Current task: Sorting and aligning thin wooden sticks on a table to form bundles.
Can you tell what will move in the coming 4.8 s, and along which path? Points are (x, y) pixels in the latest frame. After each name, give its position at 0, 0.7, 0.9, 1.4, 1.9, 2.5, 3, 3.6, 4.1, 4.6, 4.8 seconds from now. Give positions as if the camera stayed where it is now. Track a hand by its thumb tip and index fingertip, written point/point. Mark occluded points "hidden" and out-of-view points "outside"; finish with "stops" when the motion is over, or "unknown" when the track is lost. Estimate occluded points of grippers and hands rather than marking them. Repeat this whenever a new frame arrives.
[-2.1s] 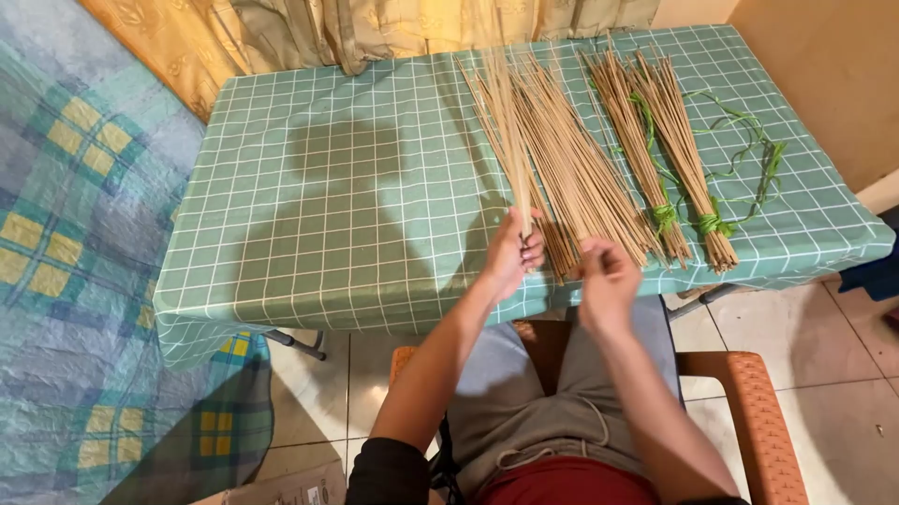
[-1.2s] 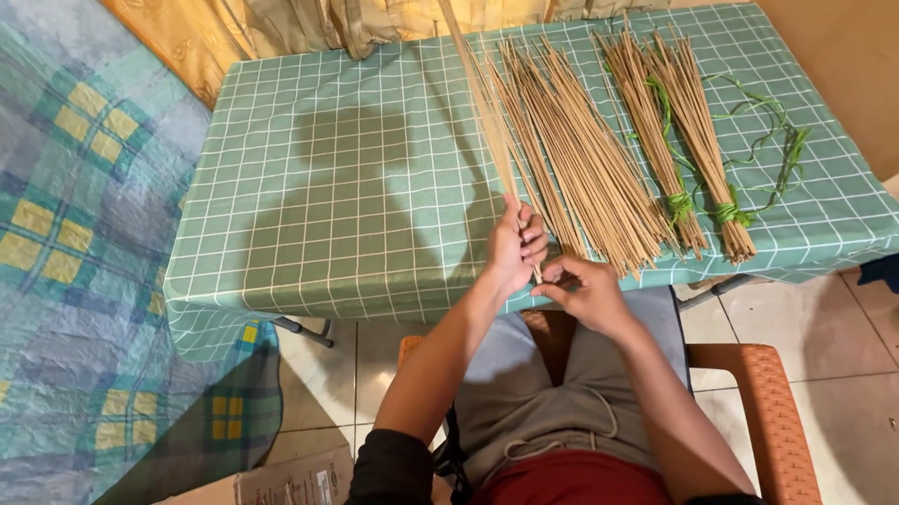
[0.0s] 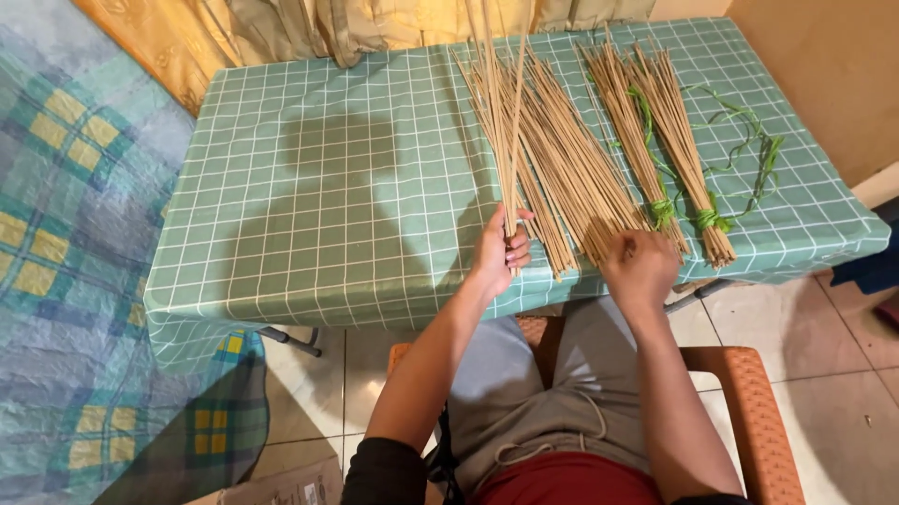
bunch of thin wooden sticks: (504, 140) (512, 132) (498, 155) (511, 145) (492, 132) (491, 141) (495, 145) (460, 137) (446, 136) (480, 143) (488, 137)
left hand: (502, 205)/(530, 216) (521, 204)/(529, 223) (510, 202)/(517, 220) (519, 208)/(533, 222) (495, 205)/(524, 215) (496, 207)/(522, 219) (501, 204)/(529, 220) (501, 199)/(507, 212) (491, 198)/(499, 207) (490, 201)/(516, 218) (498, 201)/(520, 220)
right hand: (618, 239)/(619, 243) (523, 274)/(527, 278) (518, 309)/(516, 289) (523, 288)/(533, 288) (569, 259)/(576, 244) (587, 240)/(588, 219) (568, 253)/(576, 224) (524, 279)/(529, 252) (521, 288)/(532, 268) (521, 279)/(537, 278) (522, 280)/(539, 274)

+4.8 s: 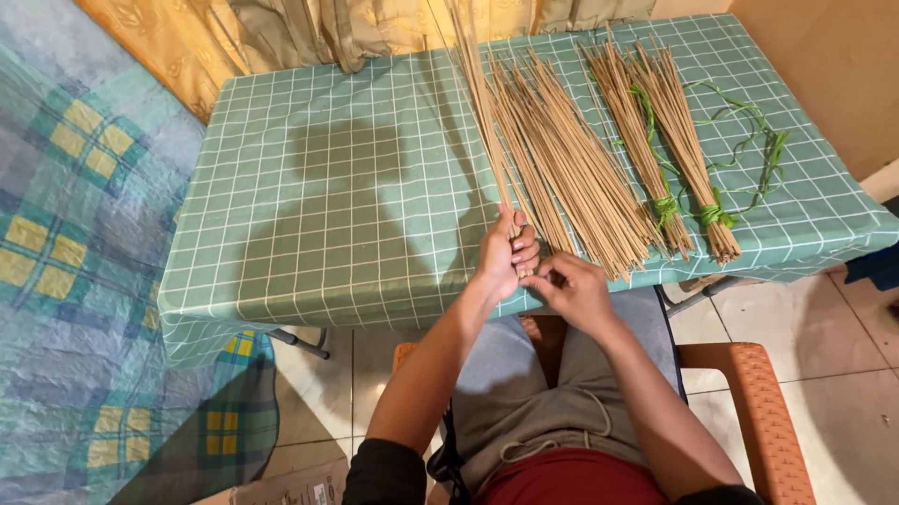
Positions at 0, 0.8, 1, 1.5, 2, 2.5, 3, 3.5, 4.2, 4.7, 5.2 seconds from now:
bunch of thin wooden sticks: (489, 140) (491, 147) (500, 143) (505, 141) (521, 137) (471, 149) (497, 148) (493, 145) (492, 143) (487, 147) (477, 148)
thin wooden stick: hidden hidden (627, 108) (598, 118) (475, 141) hidden hidden hidden hidden hidden hidden
left hand: (499, 204)/(522, 222) (488, 201)/(517, 222) (490, 202)/(519, 224) (514, 204)/(527, 224) (530, 206)/(543, 225) (483, 200)/(509, 222) (472, 199)/(521, 218) (468, 202)/(518, 218) (472, 203)/(517, 220) (508, 198)/(521, 218) (479, 204)/(514, 225)
right hand: (524, 281)/(541, 275) (648, 233)/(644, 236) (653, 224)/(652, 224) (618, 235)/(612, 234) (544, 271)/(542, 267) (523, 315)/(527, 288) (551, 260)/(564, 255) (580, 234)/(571, 212) (632, 227)/(639, 195) (519, 283)/(528, 256) (517, 293)/(534, 266)

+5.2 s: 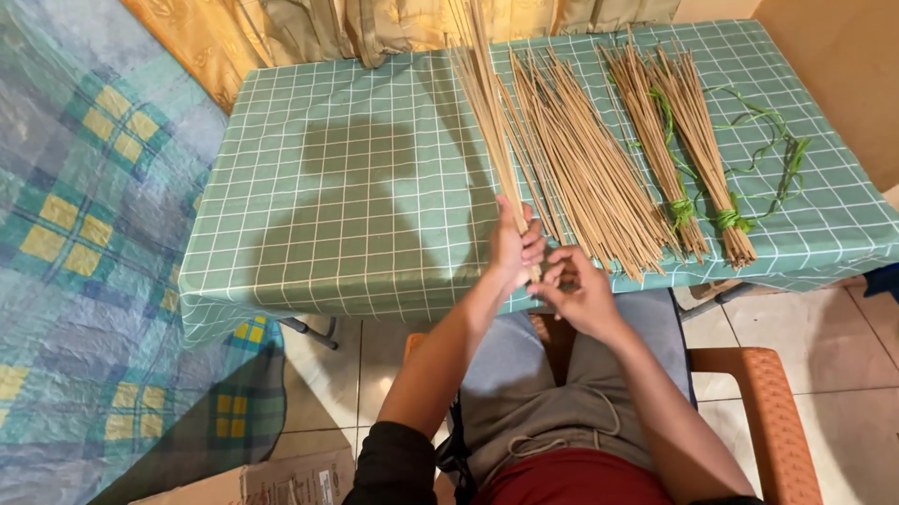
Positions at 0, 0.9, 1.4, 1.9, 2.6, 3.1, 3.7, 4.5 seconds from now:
bunch of thin wooden sticks: (496, 140) (500, 138) (504, 136) (514, 132) (520, 136) (522, 139) (507, 136) (506, 131)
left hand: (496, 195)/(530, 217) (500, 194)/(527, 209) (507, 193)/(529, 212) (515, 195)/(538, 206) (532, 197)/(548, 207) (520, 195)/(547, 216) (508, 194)/(532, 213) (509, 193)/(530, 212)
right hand: (530, 285)/(548, 259) (632, 252)/(636, 233) (674, 228)/(700, 195) (568, 262)/(573, 236) (541, 272)/(552, 260) (543, 275)/(560, 254) (624, 215)/(629, 222) (655, 202)/(652, 203)

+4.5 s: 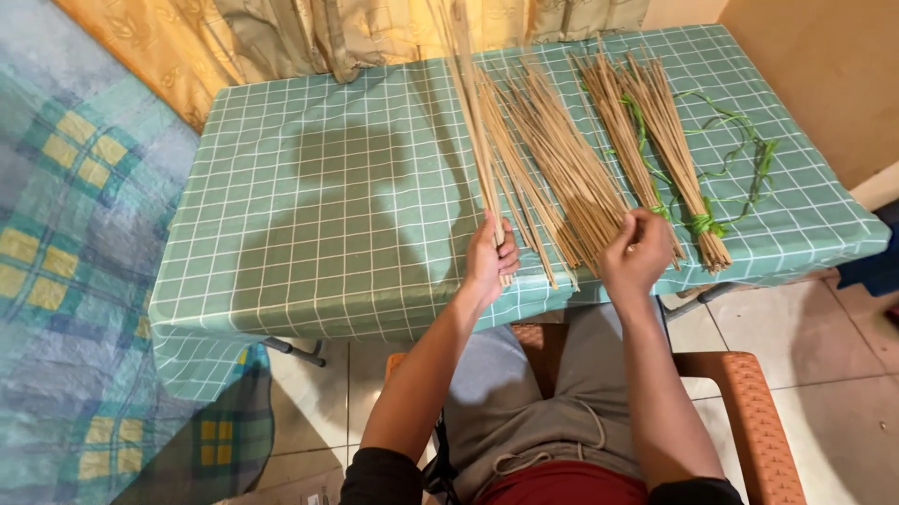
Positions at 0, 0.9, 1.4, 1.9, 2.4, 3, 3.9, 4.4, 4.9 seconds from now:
bunch of thin wooden sticks: (479, 147) (486, 127) (522, 146) (472, 143) (471, 142) (459, 148) (510, 168) (444, 187) (499, 164)
thin wooden stick: hidden (583, 187) (626, 139) (605, 156) (531, 180) (429, 213) hidden hidden hidden
left hand: (485, 209)/(507, 227) (502, 165)/(527, 198) (520, 212)/(564, 242) (476, 207)/(507, 224) (490, 203)/(510, 222) (491, 192)/(505, 220) (536, 224)/(551, 267) (494, 215)/(503, 252) (506, 223)/(536, 220)
right hand: (629, 214)/(627, 215) (549, 255)/(548, 253) (596, 245)/(574, 237) (558, 209)/(569, 202) (581, 201)/(586, 182) (544, 268)/(535, 263) (534, 287)/(521, 284) (528, 306)/(526, 313) (533, 279)/(526, 292)

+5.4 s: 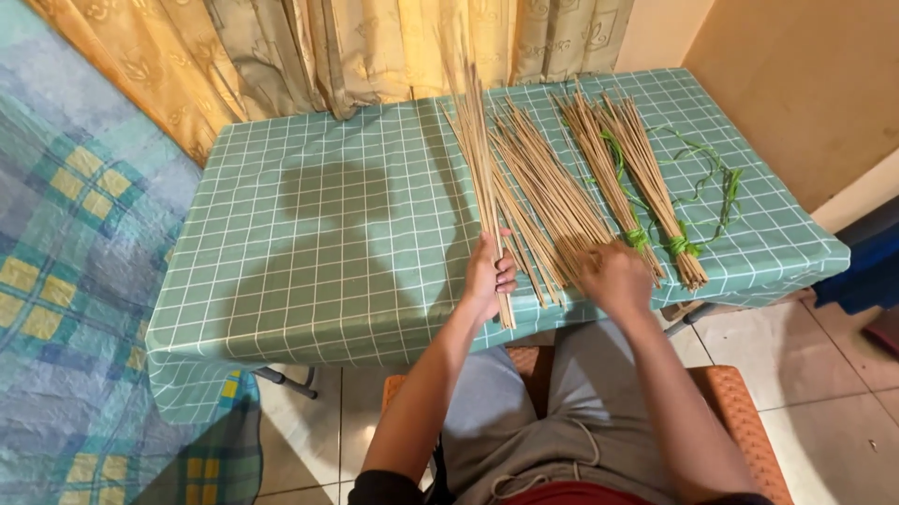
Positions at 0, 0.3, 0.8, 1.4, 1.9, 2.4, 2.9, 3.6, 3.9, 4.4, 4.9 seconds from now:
bunch of thin wooden sticks: (482, 189) (479, 195) (477, 193) (473, 181) (463, 193) (492, 198) (478, 193) (472, 205) (473, 203) stops
thin wooden stick: hidden hidden hidden hidden hidden hidden hidden hidden hidden (523, 191) (455, 223)
left hand: (482, 230)/(507, 233) (467, 231)/(505, 235) (464, 231)/(505, 234) (491, 227)/(506, 236) (488, 215)/(504, 232) (505, 240)/(538, 252) (475, 236)/(504, 245) (469, 234)/(495, 245) stops
right hand: (582, 261)/(589, 257) (598, 254)/(605, 259) (608, 238)/(609, 240) (519, 300)/(517, 277) (561, 315)/(562, 288) (598, 309)/(582, 288) (577, 269)/(582, 257) (613, 237)/(616, 240) (619, 240)/(610, 222) (559, 261)/(546, 244) (512, 284)/(503, 273)

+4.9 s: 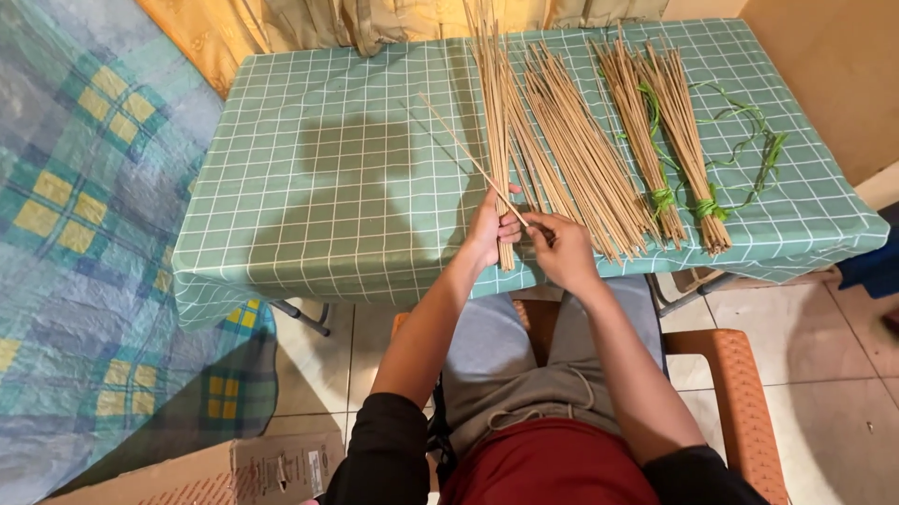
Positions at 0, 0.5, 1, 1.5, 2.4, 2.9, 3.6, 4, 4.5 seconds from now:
bunch of thin wooden sticks: (497, 140) (497, 133) (494, 137) (493, 137) (491, 138) (484, 144) (478, 144) (483, 145) (487, 147)
thin wooden stick: (478, 166) (506, 162) (508, 173) (510, 187) (506, 195) (473, 180) (459, 162) (461, 163) (466, 152)
right hand: (530, 232)/(522, 220) (525, 234)/(525, 226) (526, 238)/(522, 233) (548, 230)/(540, 224) (539, 236)/(536, 227) (530, 249)/(523, 234) (523, 247)/(527, 230) (521, 247)/(526, 231) (533, 240)/(533, 231)

